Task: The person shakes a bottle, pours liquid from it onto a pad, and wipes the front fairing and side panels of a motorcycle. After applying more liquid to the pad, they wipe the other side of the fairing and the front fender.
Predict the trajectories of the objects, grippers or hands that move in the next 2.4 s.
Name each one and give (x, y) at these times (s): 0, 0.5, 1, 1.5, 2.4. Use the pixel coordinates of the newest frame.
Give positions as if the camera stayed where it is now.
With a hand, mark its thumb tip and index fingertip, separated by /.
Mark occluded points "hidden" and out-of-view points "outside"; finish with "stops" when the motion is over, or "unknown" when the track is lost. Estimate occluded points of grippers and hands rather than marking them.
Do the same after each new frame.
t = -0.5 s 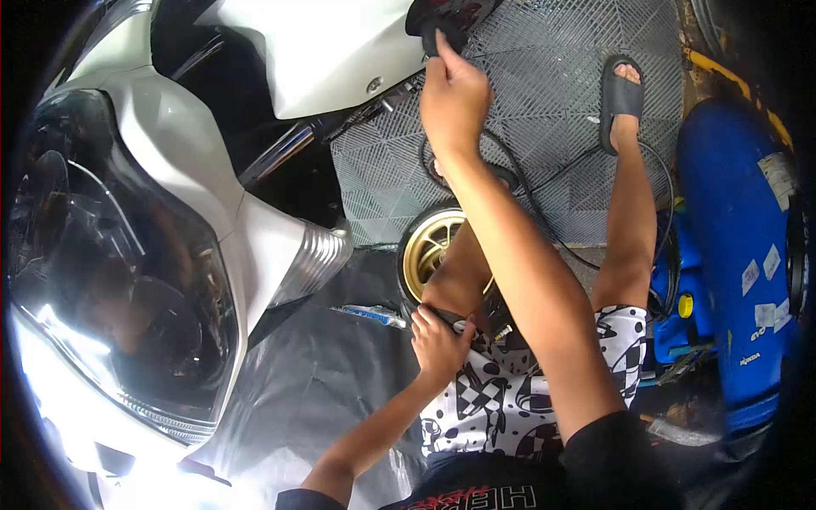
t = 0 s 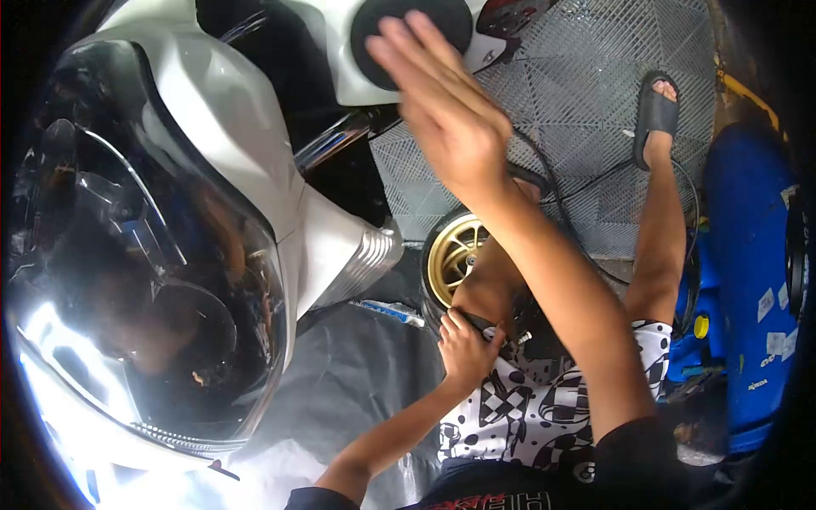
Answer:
round black applicator pad: (408, 36) (405, 69) (490, 60) (455, 75) (349, 13)
right hand: (414, 81)/(393, 39) (404, 119)/(378, 99) (487, 93)/(495, 53) (459, 81)/(466, 66) (390, 27)/(316, 11)

